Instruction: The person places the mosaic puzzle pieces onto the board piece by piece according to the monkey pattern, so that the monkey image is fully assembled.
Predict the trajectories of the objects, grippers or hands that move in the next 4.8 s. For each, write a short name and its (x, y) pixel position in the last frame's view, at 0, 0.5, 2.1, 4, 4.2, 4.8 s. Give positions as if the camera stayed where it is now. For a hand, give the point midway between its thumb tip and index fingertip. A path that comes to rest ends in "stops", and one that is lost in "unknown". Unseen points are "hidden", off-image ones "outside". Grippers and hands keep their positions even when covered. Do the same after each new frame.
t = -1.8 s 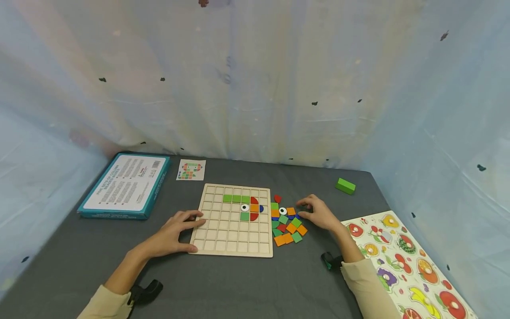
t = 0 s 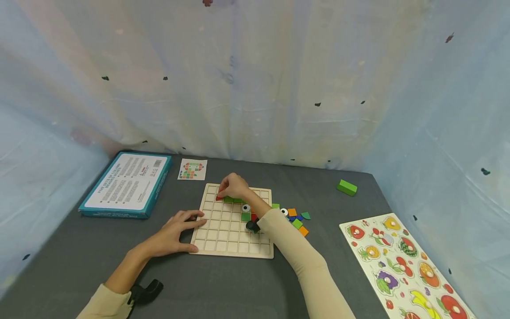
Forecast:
orange square tile: (304, 231) (304, 231) (302, 230) hidden (265, 205) (219, 204)
right hand: (214, 196) (214, 199) (299, 229) (297, 220) (263, 204) (214, 202)

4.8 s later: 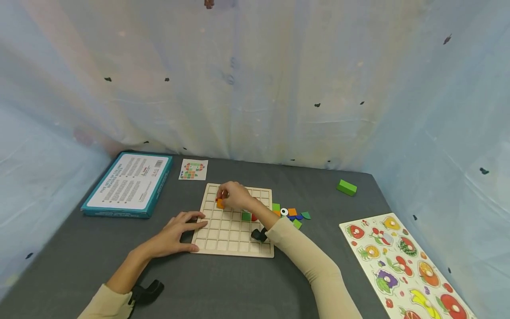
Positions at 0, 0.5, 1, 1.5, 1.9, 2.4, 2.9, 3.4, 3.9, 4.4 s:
blue semicircle tile: (300, 217) (300, 217) (300, 217) (300, 217) (300, 217) (299, 215) (297, 213) (258, 197) (212, 203) (210, 206)
right hand: (215, 202) (215, 213) (209, 220) (213, 220) (236, 216) (294, 217) (291, 213) (252, 199) (208, 204) (204, 203)

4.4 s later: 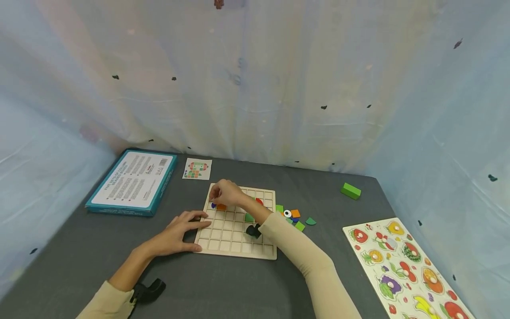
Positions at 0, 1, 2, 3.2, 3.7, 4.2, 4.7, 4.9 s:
round white eye tile: (288, 214) (288, 214) (288, 214) (290, 214) (290, 209) (239, 204) (231, 207) (232, 207)
right hand: (208, 203) (208, 217) (281, 211) (286, 216) (283, 209) (235, 203) (228, 205) (229, 213)

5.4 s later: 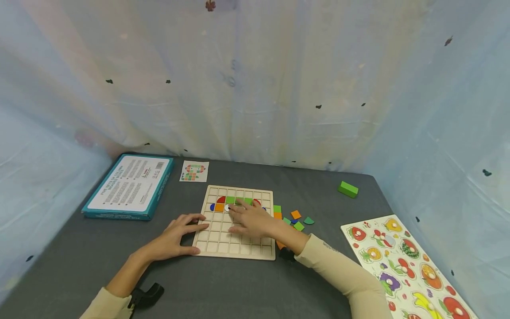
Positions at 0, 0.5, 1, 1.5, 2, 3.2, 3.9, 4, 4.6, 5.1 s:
light green square tile: (299, 227) (299, 227) (299, 227) (302, 227) (296, 222) (228, 217) stops
right hand: (224, 221) (236, 217) (292, 215) (297, 230) (290, 223) (227, 216) (224, 230) (225, 230) (276, 230) (285, 237)

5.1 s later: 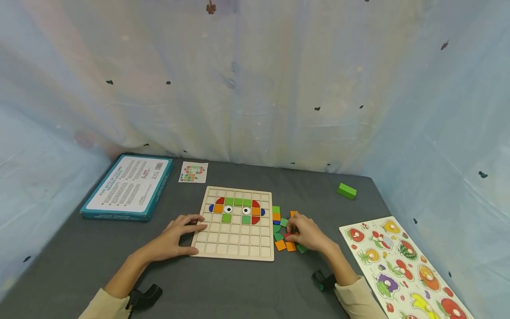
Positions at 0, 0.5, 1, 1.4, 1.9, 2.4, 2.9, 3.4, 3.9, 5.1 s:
red quarter-circle tile: (288, 235) (250, 217) (220, 215) stops
orange square tile: (291, 246) (291, 246) (291, 246) (291, 246) (291, 246) (291, 246) (291, 246) (291, 246) (285, 243) (225, 227)
right hand: (284, 238) (246, 216) (215, 216) (216, 217) (210, 235) (214, 230) (243, 230) (286, 243) (277, 244) (222, 225)

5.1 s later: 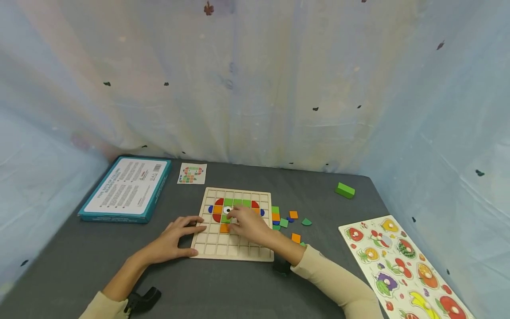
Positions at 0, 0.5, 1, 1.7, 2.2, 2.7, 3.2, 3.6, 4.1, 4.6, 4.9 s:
orange square tile: (296, 237) (296, 237) (281, 234) (260, 229) (236, 229) stops
orange square tile: (293, 214) (293, 214) (293, 214) (293, 214) (293, 214) (293, 214) (293, 214) (293, 214) (294, 215) (268, 220) (240, 238)
right hand: (222, 226) (222, 246) (278, 236) (254, 230) (229, 232) (232, 250) (232, 245) (280, 214) (289, 217) (262, 221) (232, 241)

